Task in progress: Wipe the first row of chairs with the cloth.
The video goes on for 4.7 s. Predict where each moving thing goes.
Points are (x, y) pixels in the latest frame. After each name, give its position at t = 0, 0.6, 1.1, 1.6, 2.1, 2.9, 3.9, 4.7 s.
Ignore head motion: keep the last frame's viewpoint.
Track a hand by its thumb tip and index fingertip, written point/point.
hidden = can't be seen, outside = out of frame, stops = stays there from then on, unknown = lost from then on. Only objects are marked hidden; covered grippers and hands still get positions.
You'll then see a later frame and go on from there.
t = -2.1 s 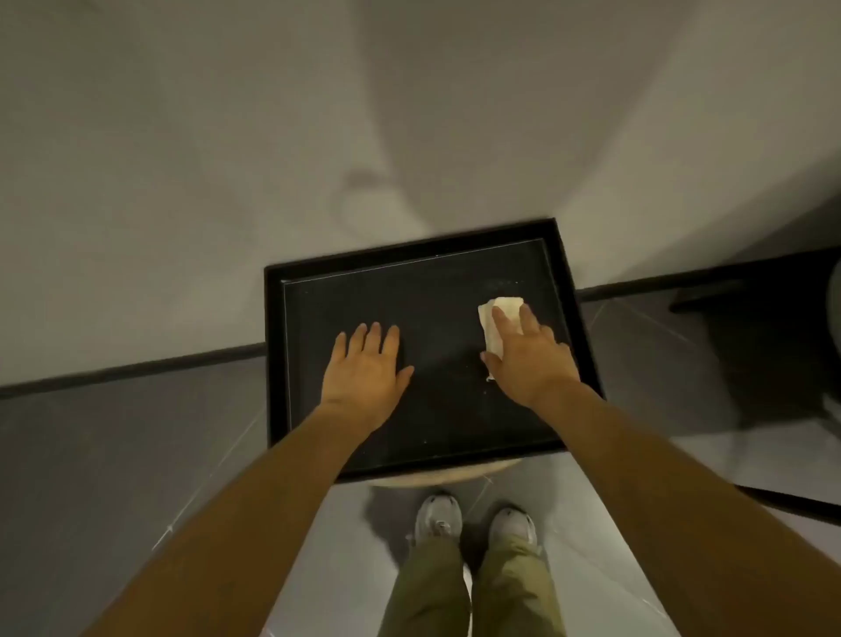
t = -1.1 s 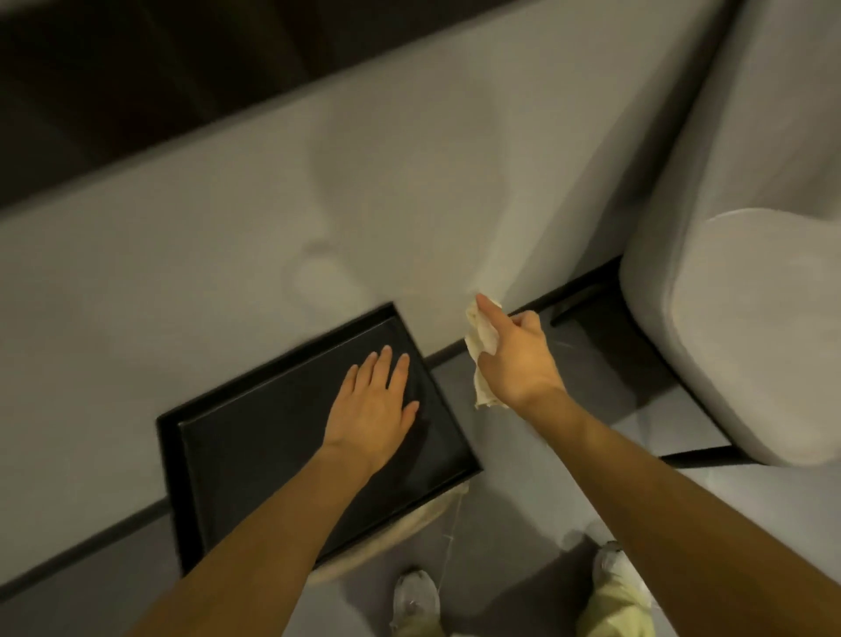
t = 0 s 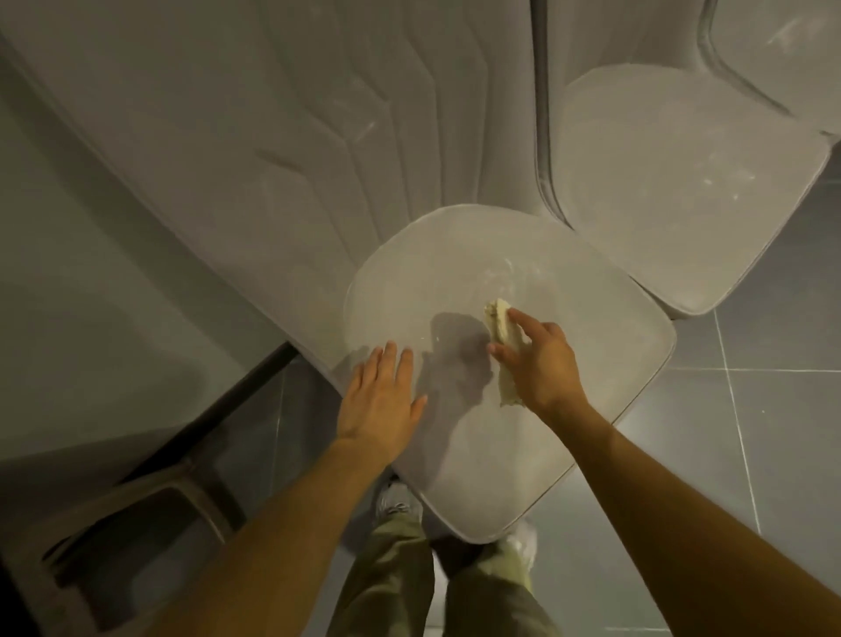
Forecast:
small pale yellow cloth: (505, 341) (519, 337) (520, 279) (457, 301) (454, 257) (485, 224) (517, 274) (472, 264)
left hand: (424, 386)/(406, 336) (456, 399)/(419, 339) (452, 389)/(410, 314) (441, 378)/(392, 300) (446, 371)/(386, 299) (448, 374)/(381, 303) (445, 374)/(380, 311) (449, 402)/(362, 351)
right hand: (490, 336)/(508, 308) (517, 339)/(516, 327) (523, 286)/(523, 264) (457, 303)/(465, 306) (454, 265)/(461, 260) (484, 234)/(492, 229) (517, 281)/(528, 261) (479, 268)/(481, 250)

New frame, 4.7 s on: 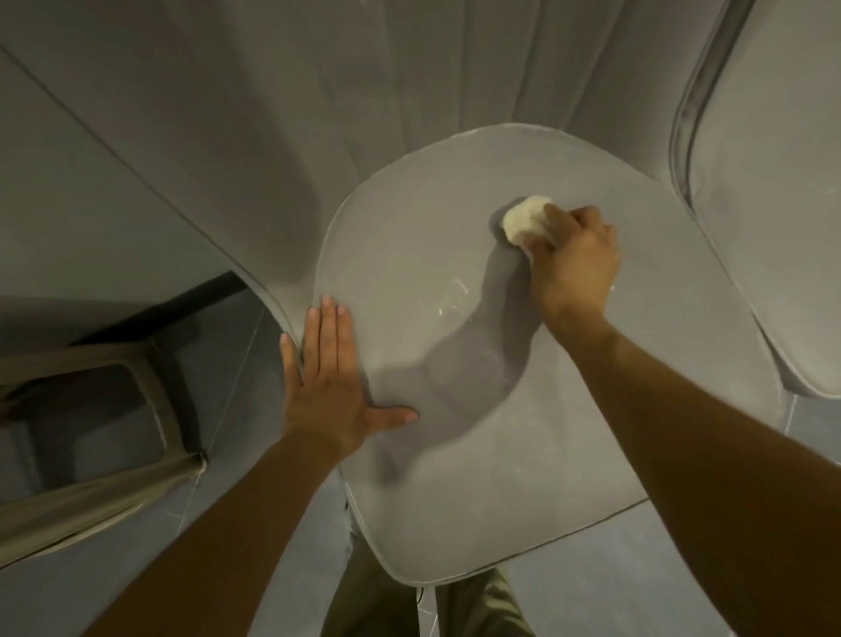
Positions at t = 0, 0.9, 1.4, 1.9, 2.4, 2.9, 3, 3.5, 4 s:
small pale yellow cloth: (527, 222) (397, 342) (332, 258) (481, 285) (525, 341) (486, 422) (604, 378) (555, 411) (500, 442)
left hand: (424, 406)/(329, 298) (414, 417)/(322, 314) (406, 420)/(321, 355) (441, 508)/(332, 407) (460, 534)/(359, 413) (492, 552)/(394, 425) (492, 570)/(396, 439) (543, 577)/(422, 439) (521, 567)/(422, 443)
right hand: (535, 231)/(547, 205) (422, 355)/(403, 325) (339, 257)/(324, 228) (486, 295)/(489, 264) (528, 360)/(538, 326) (505, 437)/(507, 400) (608, 400)/(621, 366) (566, 425)/(565, 388) (508, 456)/(512, 418)

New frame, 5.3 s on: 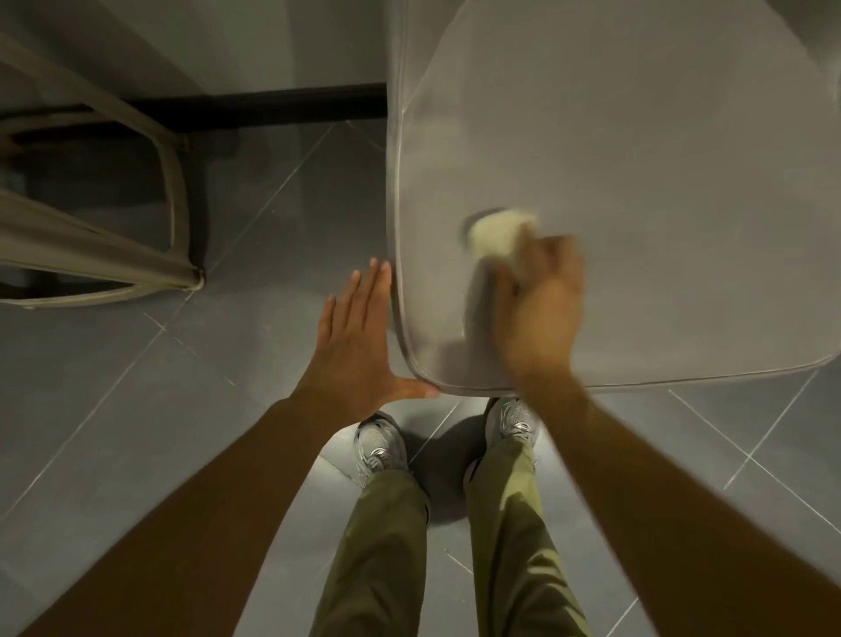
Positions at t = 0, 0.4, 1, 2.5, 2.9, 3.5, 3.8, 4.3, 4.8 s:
small pale yellow cloth: (502, 238) (530, 258) (567, 233) (506, 22) outside outside outside outside outside
left hand: (445, 394)/(385, 262) (413, 404)/(362, 276) (490, 366)/(454, 231) (483, 103)/outside outside outside outside outside unknown
right hand: (506, 255)/(525, 227) (512, 283)/(534, 257) (572, 251)/(592, 227) (515, 33)/outside outside outside outside outside unknown

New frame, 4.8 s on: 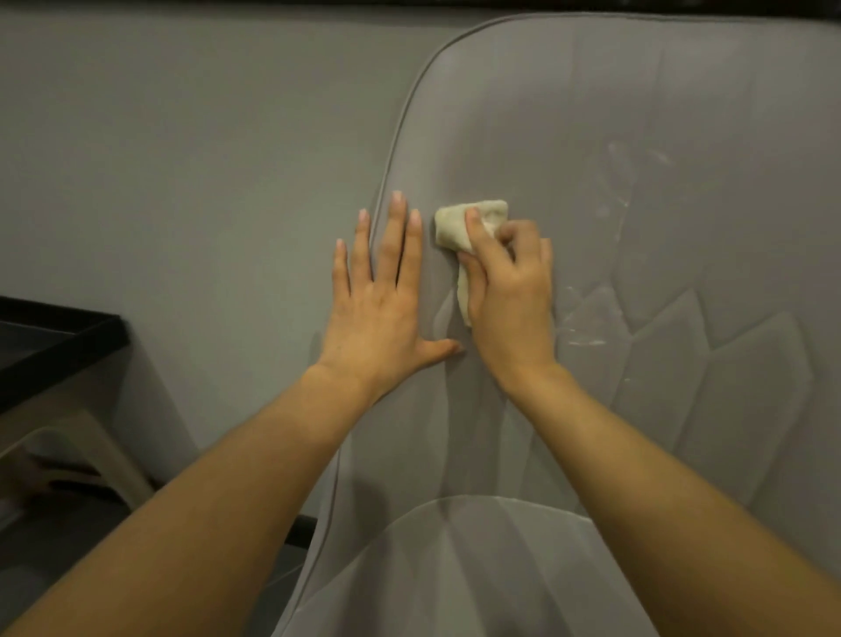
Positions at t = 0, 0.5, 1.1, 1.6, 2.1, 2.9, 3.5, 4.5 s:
small pale yellow cloth: (467, 235) (481, 112) (477, 128) (554, 71) (577, 51) (512, 257) (489, 333) (470, 377)
left hand: (467, 344)/(404, 208) (490, 295)/(415, 155) (487, 304)/(426, 173) (491, 292)/(433, 174) (482, 302)/(430, 179) (471, 319)/(423, 211) (443, 384)/(402, 284) (427, 440)/(391, 352)
right hand: (471, 251)/(471, 213) (484, 121)/(490, 79) (481, 138)/(483, 99) (551, 85)/(568, 50) (570, 42)/(605, 6) (518, 276)/(534, 234) (492, 350)/(508, 313) (475, 397)/(489, 359)

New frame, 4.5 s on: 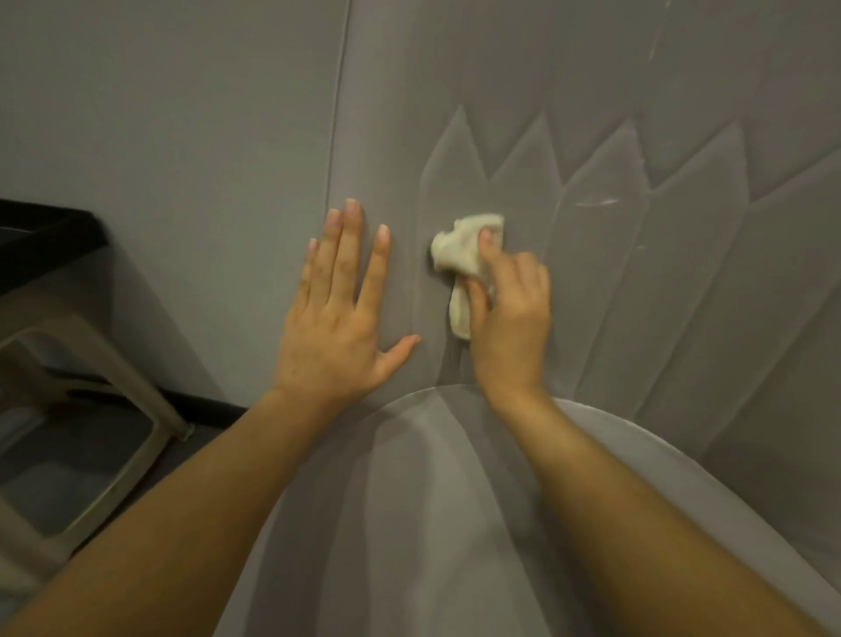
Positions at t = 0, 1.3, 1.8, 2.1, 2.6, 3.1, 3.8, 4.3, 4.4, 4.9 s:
small pale yellow cloth: (465, 255) (557, 210) (616, 10) (572, 113) outside outside outside outside outside (660, 27)
left hand: (416, 323)/(372, 218) (473, 292)/(454, 142) (463, 295)/(446, 150) (459, 292)/(445, 148) (456, 294)/(443, 152) (456, 291)/(443, 153) (556, 179)/outside (559, 175)/outside (556, 174)/outside (488, 306)/(495, 149)
right hand: (470, 277)/(487, 233) (555, 239)/(583, 189) (602, 34)/outside (544, 112)/(612, 84) outside outside outside outside outside (653, 56)/(692, 7)

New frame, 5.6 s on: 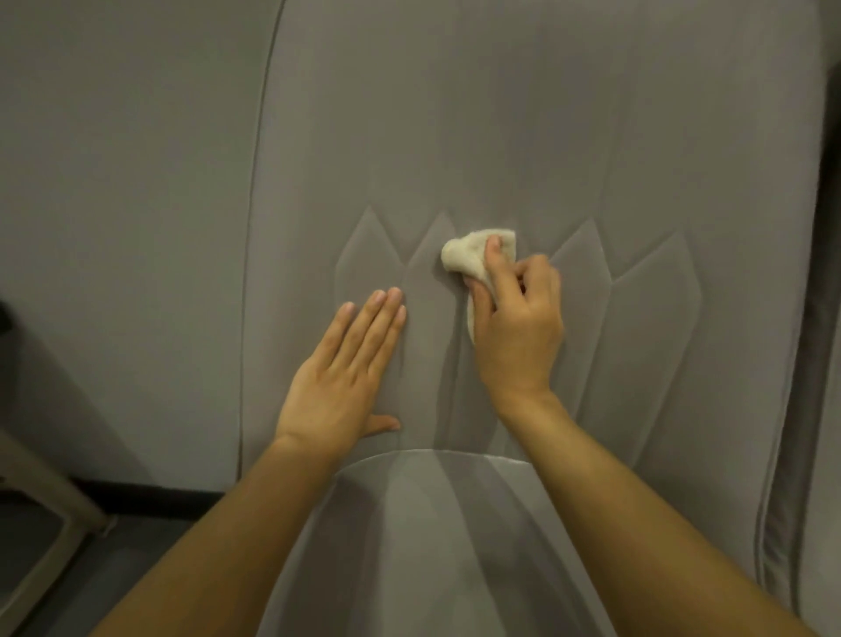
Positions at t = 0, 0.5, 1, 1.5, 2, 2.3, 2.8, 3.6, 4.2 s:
small pale yellow cloth: (476, 260) (501, 303) (502, 369) (485, 403) (566, 222) (604, 148) (581, 174) outside (687, 137)
left hand: (396, 425)/(398, 307) (413, 420)/(402, 297) (414, 430)/(411, 308) (428, 428)/(415, 305) (511, 328)/(470, 173) (530, 308)/(493, 145) (562, 269)/(530, 79) (628, 273)/(581, 72) (563, 344)/(552, 167)
right hand: (476, 273)/(495, 243) (502, 320)/(517, 284) (507, 388)/(520, 354) (489, 425)/(498, 393) (560, 245)/(590, 209) (608, 160)/(631, 128) (582, 183)/(603, 150) outside (691, 136)/(714, 100)

